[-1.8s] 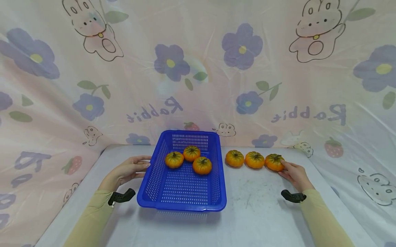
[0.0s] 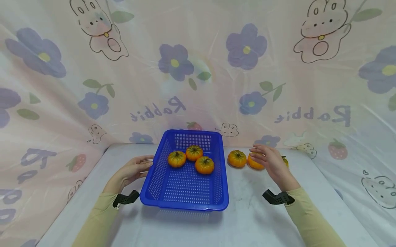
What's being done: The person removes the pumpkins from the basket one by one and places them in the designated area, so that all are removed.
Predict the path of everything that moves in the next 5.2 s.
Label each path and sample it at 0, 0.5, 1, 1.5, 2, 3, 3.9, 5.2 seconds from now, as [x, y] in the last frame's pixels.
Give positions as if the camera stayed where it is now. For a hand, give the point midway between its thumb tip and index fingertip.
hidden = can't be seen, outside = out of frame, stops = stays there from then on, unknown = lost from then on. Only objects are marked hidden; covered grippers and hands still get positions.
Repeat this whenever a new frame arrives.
small orange pumpkin: [205, 165] [205, 165] [205, 165] [205, 165] [205, 165] [202, 168] [198, 171] [198, 176]
right hand: [258, 145] [237, 142] [218, 144] [208, 146] [204, 147] [199, 154] [198, 166] [197, 173]

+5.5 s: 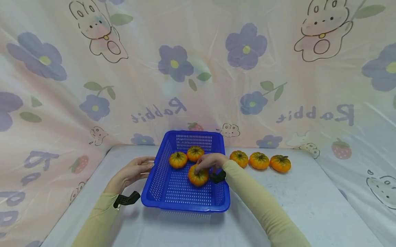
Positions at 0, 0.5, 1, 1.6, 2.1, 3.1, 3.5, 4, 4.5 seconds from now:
small orange pumpkin: [199, 176] [196, 165] [203, 154] [221, 157] [242, 160] [247, 176] [245, 177] stops
right hand: [197, 172] [195, 160] [203, 149] [221, 152] [245, 155] [251, 172] stops

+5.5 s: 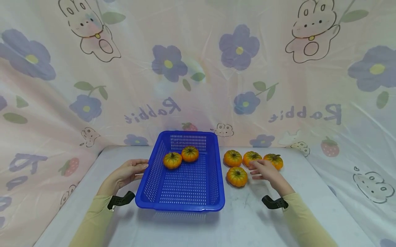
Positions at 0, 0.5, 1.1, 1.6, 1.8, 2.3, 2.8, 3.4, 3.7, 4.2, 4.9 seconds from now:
right hand: [252, 164] [244, 145] [213, 142] [198, 148] [193, 149] [187, 150] [184, 151] [180, 151] [180, 151] [181, 152] [178, 159]

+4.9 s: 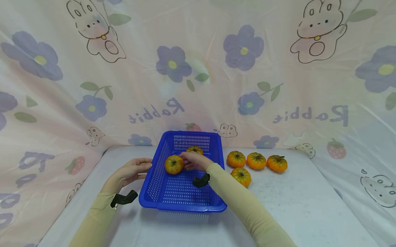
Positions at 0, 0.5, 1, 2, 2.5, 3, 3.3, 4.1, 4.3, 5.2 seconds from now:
small orange pumpkin: [174, 165] [174, 166] [173, 169] [175, 153] [183, 146] [196, 150] [203, 158] [240, 161] [250, 162] [264, 181]
right hand: [181, 159] [181, 163] [177, 167] [181, 150] [190, 143] [202, 144] [210, 152] [251, 157] [260, 160] [275, 179]

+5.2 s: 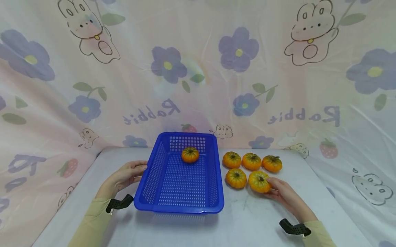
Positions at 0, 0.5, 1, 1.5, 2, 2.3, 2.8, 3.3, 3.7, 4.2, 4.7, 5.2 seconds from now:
right hand: [270, 179] [268, 179] [266, 177] [267, 176] [271, 174] [277, 170] [267, 155] [244, 148] [226, 145] [210, 142] [203, 142] [198, 143]

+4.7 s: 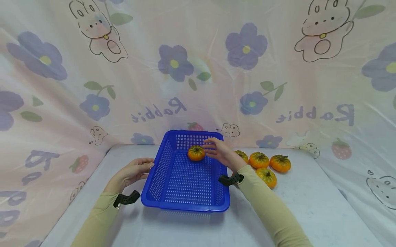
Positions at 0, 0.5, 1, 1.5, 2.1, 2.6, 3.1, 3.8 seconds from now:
small orange pumpkin: [196, 154] [196, 154] [196, 154] [196, 154] [183, 155] [179, 155] stops
right hand: [209, 140] [204, 141] [205, 141] [206, 142] [194, 147] [189, 148] [188, 149] [186, 152]

